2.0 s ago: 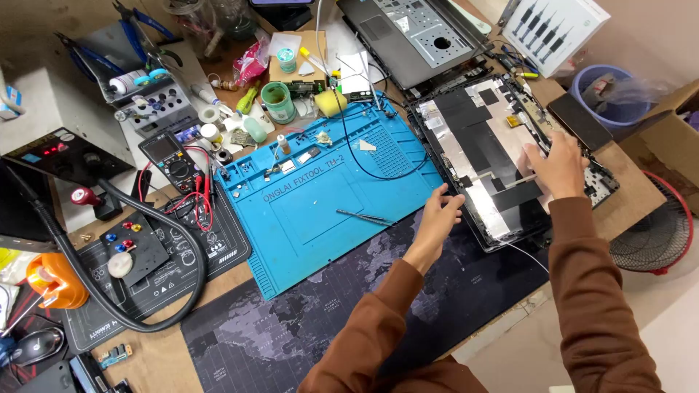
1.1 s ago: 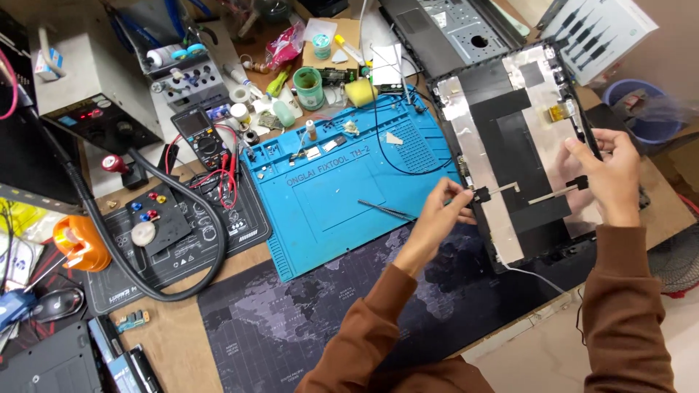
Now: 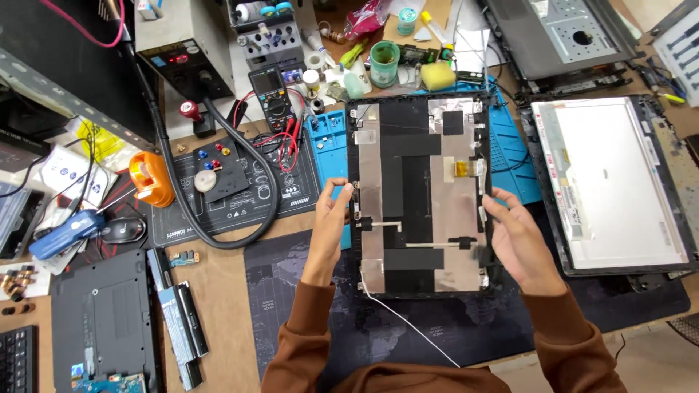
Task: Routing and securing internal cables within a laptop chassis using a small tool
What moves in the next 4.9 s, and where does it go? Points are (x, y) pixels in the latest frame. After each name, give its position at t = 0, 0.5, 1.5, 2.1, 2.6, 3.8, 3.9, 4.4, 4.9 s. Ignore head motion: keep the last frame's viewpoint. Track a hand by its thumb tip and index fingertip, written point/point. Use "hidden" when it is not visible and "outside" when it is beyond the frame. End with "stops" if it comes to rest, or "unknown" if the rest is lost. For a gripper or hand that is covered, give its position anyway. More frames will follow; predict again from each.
black laptop lid with foil lining: (419, 196) (445, 196) (460, 223) (409, 215) (359, 255) (382, 261) stops
metal tweezers: (442, 203) (442, 203) (442, 203) (442, 203) (442, 203) (441, 201) (442, 201) (417, 158) (385, 156)
left hand: (346, 190)/(350, 192) (374, 168)/(376, 167) (384, 176)/(381, 177) (338, 190)/(339, 190) (292, 247)/(289, 233) (316, 252)/(310, 260) (311, 247)/(309, 258) (294, 205)/(297, 190) (306, 213)/(295, 191)
right hand: (490, 199)/(489, 188) (572, 120)/(541, 125) (528, 74)/(521, 70) (505, 104)/(503, 100) (408, 173)/(397, 163) (447, 215)/(438, 199) (453, 215)/(445, 199) (405, 170)/(408, 157) (375, 159)/(384, 150)

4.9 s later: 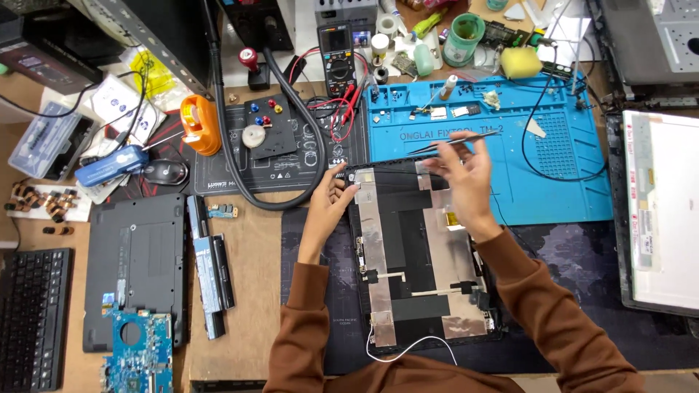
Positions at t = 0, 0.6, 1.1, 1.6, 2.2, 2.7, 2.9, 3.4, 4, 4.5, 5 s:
black laptop lid with foil lining: (421, 255) (446, 267) stops
metal tweezers: (453, 143) (467, 158) (428, 167) (426, 168) (424, 172) (422, 176) (424, 174) stops
left hand: (352, 189)/(344, 164) (386, 194)/(377, 162) (381, 203)/(376, 171) (380, 205)/(376, 171) (369, 211)/(376, 172) (371, 209)/(377, 172) (374, 206)/(377, 171) (379, 205)/(378, 172) (377, 198)/(379, 172) (376, 192)/(380, 179) (372, 191)/(372, 181)
right hand: (443, 145)/(453, 136) (456, 163)/(467, 154) (416, 171)/(423, 164) (416, 171)/(422, 164) (413, 177)/(420, 170) (407, 185)/(413, 178) (413, 180)/(418, 175) (409, 181)/(415, 175) (411, 175)/(416, 169) stops

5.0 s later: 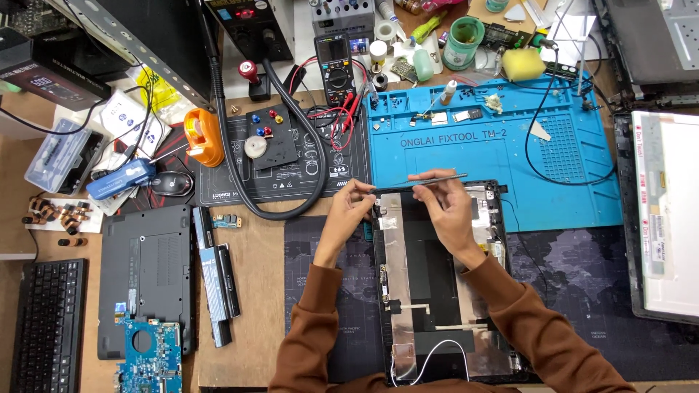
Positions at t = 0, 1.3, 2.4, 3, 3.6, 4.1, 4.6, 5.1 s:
metal tweezers: (424, 181) (416, 187) (430, 188) (436, 191) (439, 194) (453, 182) (451, 165) (447, 169)
left hand: (373, 199)/(374, 189) (374, 197)/(375, 191) (386, 193)/(385, 192) stops
right hand: (415, 186)/(419, 177) (407, 190)/(410, 188) (425, 192)/(431, 186) (423, 194)/(425, 190) (423, 194)/(425, 193) (446, 184)/(444, 176) (442, 175)/(447, 159) (437, 176)/(443, 164)

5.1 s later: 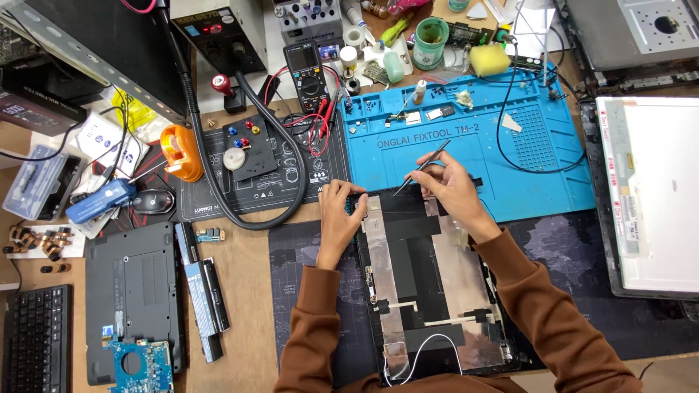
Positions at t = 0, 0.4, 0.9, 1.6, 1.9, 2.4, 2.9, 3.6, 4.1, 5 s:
metal tweezers: (422, 167) (419, 171) (420, 172) (425, 164) (423, 167) (455, 152) (531, 138) (461, 165) (457, 164) (460, 153)
left hand: (365, 195)/(365, 197) (366, 196)/(363, 196) (365, 200)/(372, 200) (369, 204)/(379, 197) (369, 203)/(379, 195) (375, 206)/(388, 195) (378, 205)/(392, 192) (384, 204)/(386, 192) (384, 204)/(385, 196) (383, 205)/(393, 194)
right hand: (412, 174)/(417, 162) (409, 180)/(414, 167) (410, 180)/(415, 167) (412, 172)/(419, 160) (411, 174)/(418, 164) (443, 158)/(452, 147) (511, 140)/(520, 133) (450, 172)/(451, 160) (447, 170)/(448, 160) (449, 157)/(452, 148)

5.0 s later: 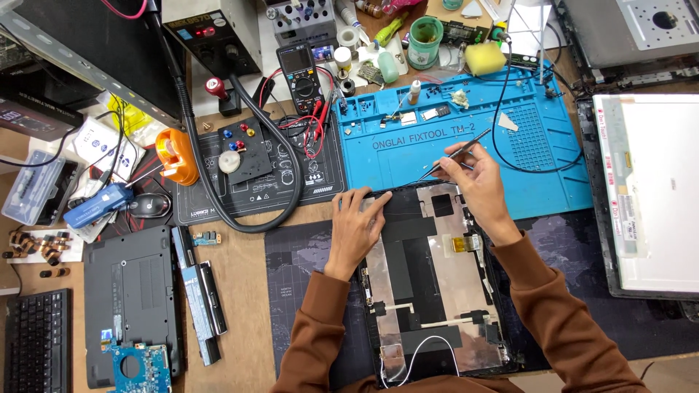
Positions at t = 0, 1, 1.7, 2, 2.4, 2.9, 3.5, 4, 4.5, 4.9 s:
black laptop lid with foil lining: (430, 278) (433, 279) (431, 279) (431, 278) (429, 279) (405, 266) (418, 229) (424, 242) stops
metal tweezers: (454, 154) (437, 180) (445, 161) (454, 161) (490, 151) (473, 164) (409, 173) (378, 214) (366, 216) (361, 214)
left hand: (378, 207)/(388, 196) (382, 210)/(400, 193) (384, 209)/(402, 188) (400, 201)/(402, 187) (418, 199)/(417, 183) (360, 181)/(364, 178) (324, 223)/(330, 211) (326, 240)/(336, 243) (322, 242)/(331, 233) (325, 243)/(332, 234)
right hand: (443, 158)/(447, 149) (426, 189)/(426, 178) (433, 169)/(435, 157) (441, 169)/(444, 159) (484, 157)/(474, 144) (467, 172)/(452, 170) (409, 190)/(394, 169) (372, 210)/(376, 203) (361, 221)/(363, 212) (353, 218)/(356, 212)

